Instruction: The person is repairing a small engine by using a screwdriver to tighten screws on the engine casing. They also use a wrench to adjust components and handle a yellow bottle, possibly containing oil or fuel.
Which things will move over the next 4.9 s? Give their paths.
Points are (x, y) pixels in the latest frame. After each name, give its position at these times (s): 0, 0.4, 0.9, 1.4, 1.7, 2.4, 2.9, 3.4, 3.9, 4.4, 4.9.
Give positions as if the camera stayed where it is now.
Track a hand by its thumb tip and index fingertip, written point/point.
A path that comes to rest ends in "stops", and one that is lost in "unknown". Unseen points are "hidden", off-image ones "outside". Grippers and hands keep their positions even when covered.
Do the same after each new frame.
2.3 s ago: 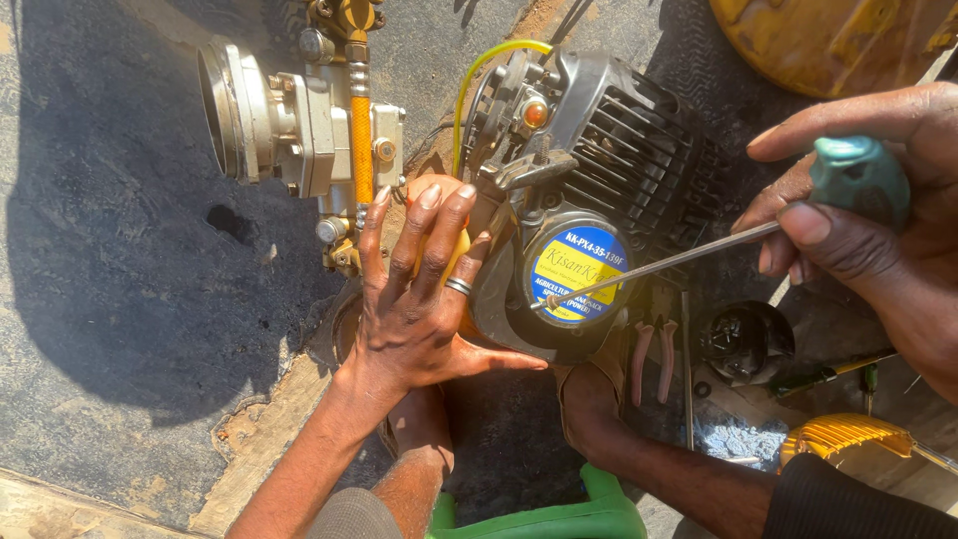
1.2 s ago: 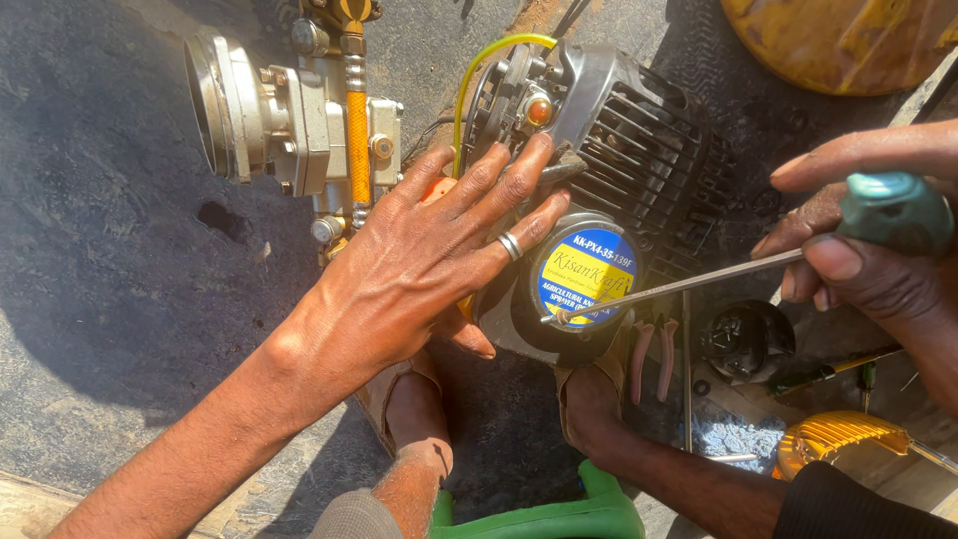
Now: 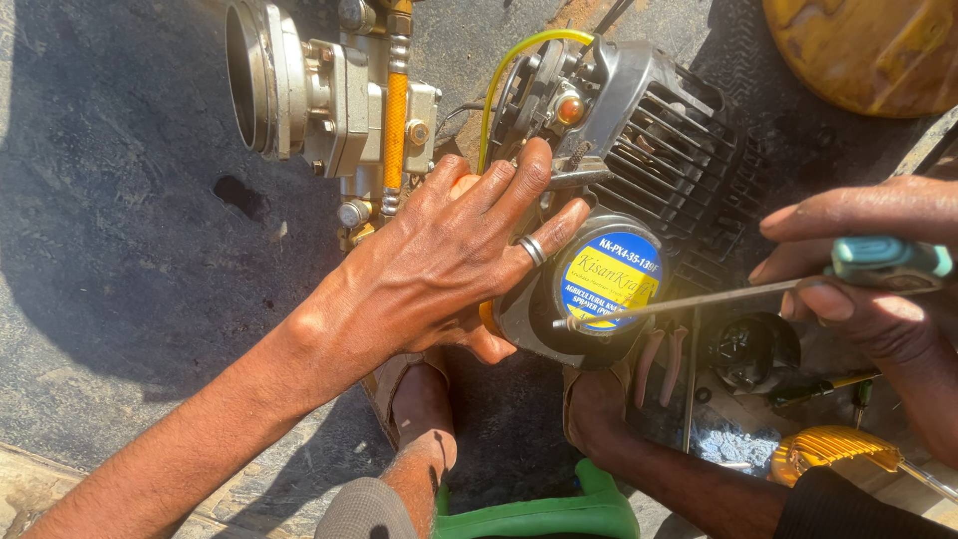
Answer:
teal T-handle screwdriver: (763, 289) (699, 370) (609, 405) (599, 402) (594, 400) (707, 402) (787, 384) (704, 374) (700, 338) (673, 348) (675, 356)
left hand: (498, 359)/(589, 195) (493, 360)/(574, 206) (504, 363)/(587, 217) (526, 386)/(586, 210) (534, 379)/(584, 215) (601, 359)/(592, 360) (539, 360)/(599, 338) (570, 294)/(586, 267) (523, 149)/(516, 169) (534, 144)/(523, 172) (520, 136)/(514, 166)
right hand: (800, 291)/(784, 225) (756, 347)/(743, 317) (659, 377)/(651, 354) (650, 381)/(640, 353) (647, 382)/(636, 352) (763, 386)/(770, 363) (852, 377)/(857, 349) (749, 334)/(740, 305) (739, 283)/(748, 185) (712, 292)/(725, 193) (714, 295)/(731, 194)

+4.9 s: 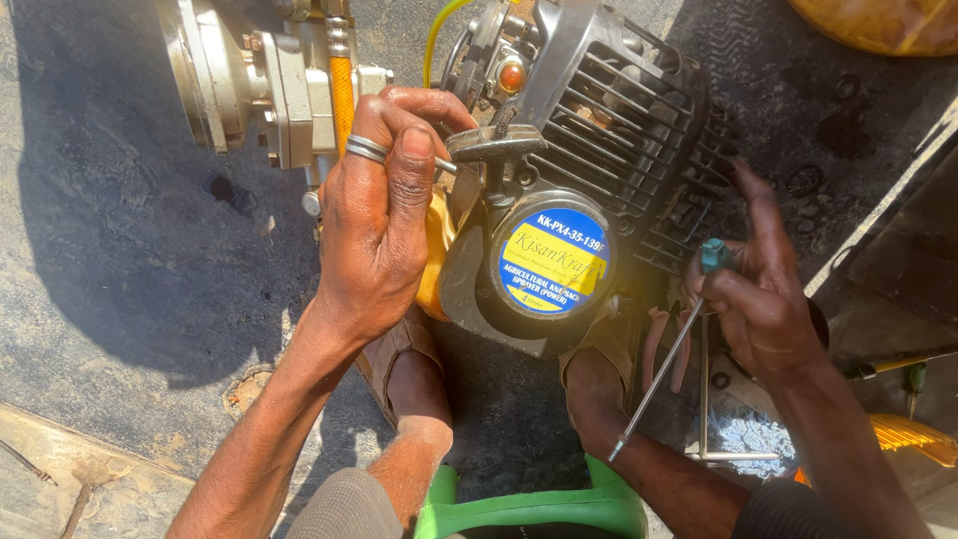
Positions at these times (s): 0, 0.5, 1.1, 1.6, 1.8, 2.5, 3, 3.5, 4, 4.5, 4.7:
small engine with attached pump and yellow tank: (501, 156) (464, 194) (461, 217) (459, 209) (458, 212) (452, 211) (459, 207) (453, 210) stops
teal T-handle screwdriver: (674, 349) (649, 322) (615, 362) (623, 392) (623, 396) (627, 389) (644, 360) (753, 332) (736, 325) (594, 424) (592, 430)
small metal screw: (445, 166) (390, 240) (369, 264) (389, 261) (392, 281) hidden hidden hidden hidden hidden hidden
left hand: (420, 132)/(438, 162) (355, 216)/(384, 233) (338, 241)/(376, 255) (356, 240)/(394, 240) (372, 259)/(383, 262) (557, 307)/(566, 260) (574, 309)/(562, 283) (572, 308)/(562, 287) (571, 310)/(564, 281) (567, 310)/(558, 280) (565, 304)/(562, 268)
right hand: (714, 281)/(736, 166) (683, 265)/(677, 143) (652, 314)/(666, 209) (641, 326)/(673, 215) (635, 338)/(669, 218) (650, 330)/(669, 212) (677, 315)/(674, 198) (802, 297)/(825, 234) (762, 313)/(777, 321) (612, 523)/(563, 491) outside/(553, 452)

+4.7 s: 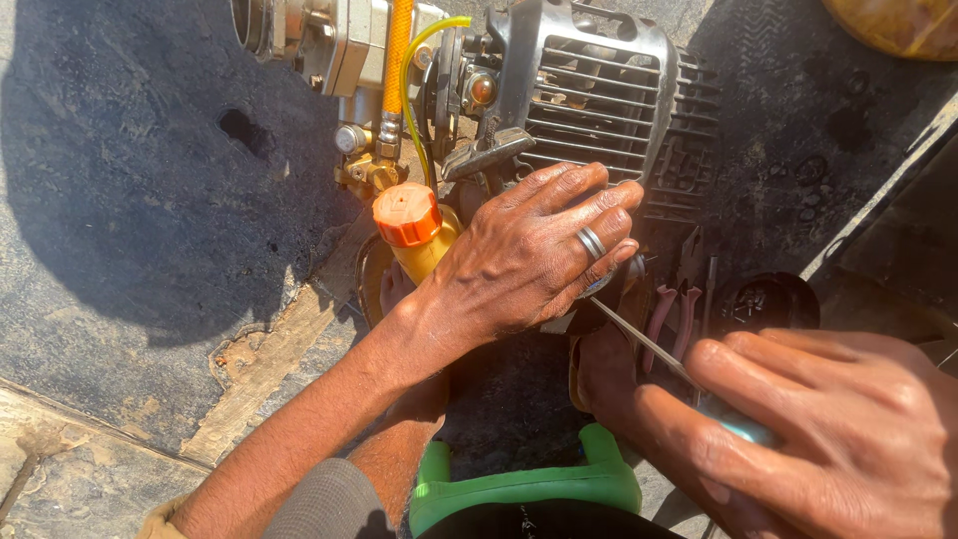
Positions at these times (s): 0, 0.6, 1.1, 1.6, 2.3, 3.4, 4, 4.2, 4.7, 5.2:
teal T-handle screwdriver: (674, 364) (639, 353) (669, 359) (655, 346) (669, 371) (686, 362) (664, 357) (669, 373) (681, 359) (661, 380)
right hand: (682, 483)/(635, 384) (731, 460)/(672, 353) (694, 415)/(681, 313) (706, 424)/(660, 335) (727, 464)/(707, 348) (727, 428)/(695, 335) (745, 441)/(673, 340) (727, 465)/(657, 368) (713, 428)/(669, 314) (709, 456)/(667, 351)

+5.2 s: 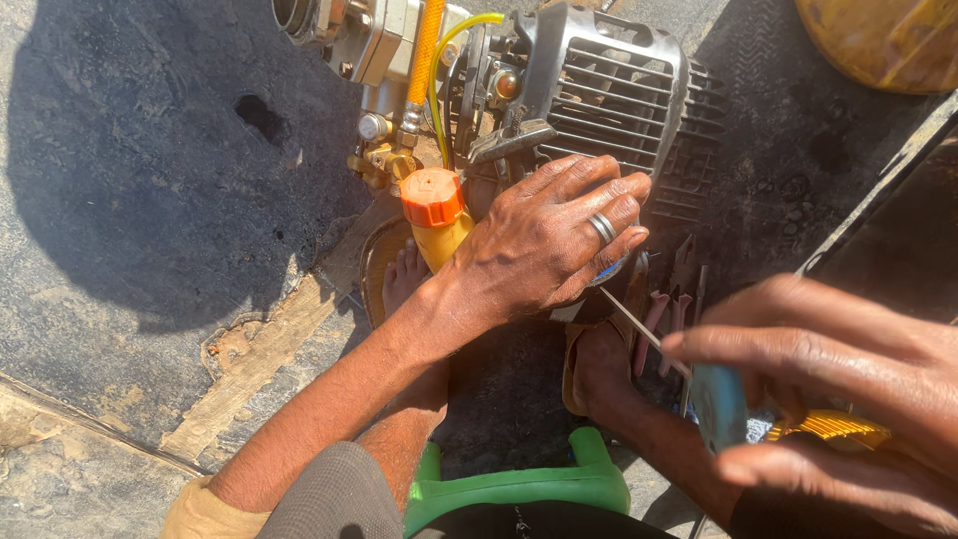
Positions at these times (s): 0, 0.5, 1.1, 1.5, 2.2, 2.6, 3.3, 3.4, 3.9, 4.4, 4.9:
teal T-handle screwdriver: (674, 359) (680, 351) (730, 336) (776, 354) (719, 350) (671, 332) (623, 361) (619, 358) (601, 342) (573, 328) (588, 353)
small metal screw: hidden hidden hidden (518, 295) (533, 288) (541, 285) hidden hidden hidden hidden hidden
left hand: (638, 241)/(639, 201) (637, 238)/(637, 203) (592, 250)/(598, 221) (479, 321)/(513, 277) (524, 308)/(542, 273) (535, 301)/(543, 271) (579, 337)/(588, 305) (562, 354)/(591, 321) (530, 362)/(598, 318) (522, 351)/(574, 327) (595, 362)/(614, 326)
right hand: (718, 429)/(679, 332) (762, 453)/(700, 368) (795, 400)/(782, 333) (860, 376)/(842, 338) (837, 372)/(800, 359) (764, 388)/(750, 334) (626, 440)/(631, 327) (600, 401)/(639, 354) (691, 471)/(597, 351) (783, 403)/(694, 311) (666, 476)/(639, 399)

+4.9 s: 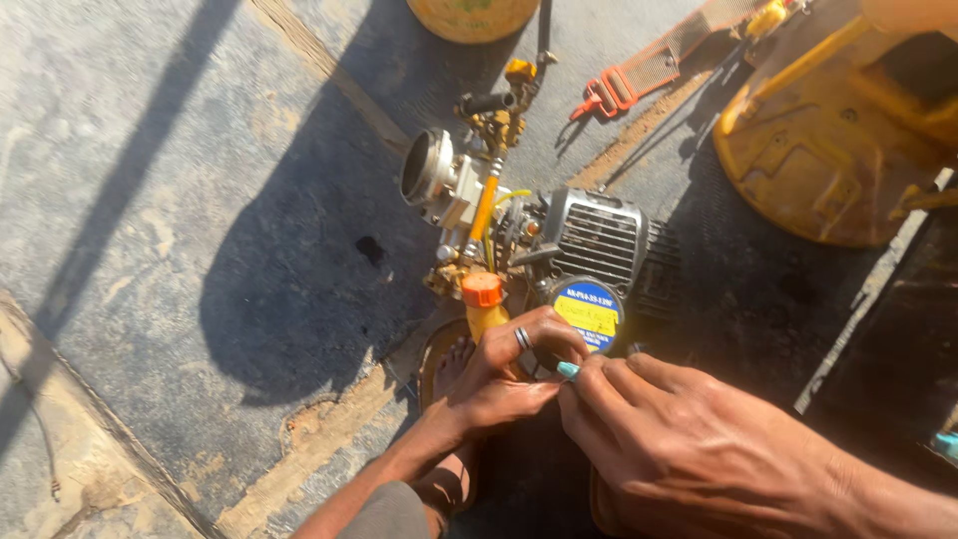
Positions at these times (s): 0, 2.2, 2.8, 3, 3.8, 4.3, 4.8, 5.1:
small engine with attached pump and yellow tank: (536, 262) (536, 262) (536, 262) (536, 262) (550, 246) (544, 238) (536, 240) (536, 240)
teal T-handle screwdriver: (566, 367) (585, 401) (595, 392) (598, 352) (592, 367) (585, 353) (580, 365) (616, 276)
left hand: (575, 384)/(584, 355) (596, 438)/(621, 409) (588, 382)/(612, 356) (565, 385)/(580, 359) (543, 280)/(575, 250) (564, 309)/(595, 275) (546, 352)/(583, 329) (586, 292)/(612, 270)
right hand: (620, 449)/(595, 385) (643, 376)/(588, 330) (647, 418)/(629, 368) (648, 405)/(569, 348) (656, 426)/(609, 369) (595, 411)/(582, 355) (633, 424)/(589, 338) (624, 309)/(595, 242)

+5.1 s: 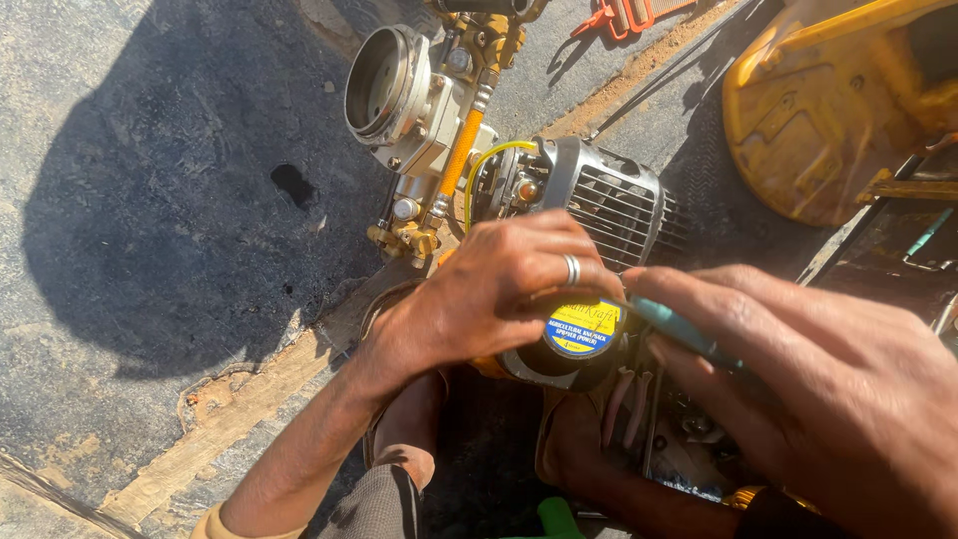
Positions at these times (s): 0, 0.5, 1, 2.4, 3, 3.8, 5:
teal T-handle screwdriver: (644, 310) (621, 279) (635, 262) (637, 306) (630, 302) (626, 285) (642, 274)
left hand: (585, 305)/(627, 290) (580, 287)/(599, 261) (558, 295)/(594, 267) (579, 320)/(628, 287) (600, 300)/(621, 283) (611, 280)/(620, 266) (609, 289)/(634, 267)
right hand: (666, 370)/(643, 280) (643, 395)/(619, 275) (670, 384)/(628, 271) (728, 335)/(597, 285) (644, 369)/(666, 270) (667, 376)/(667, 263) (674, 337)/(709, 319)

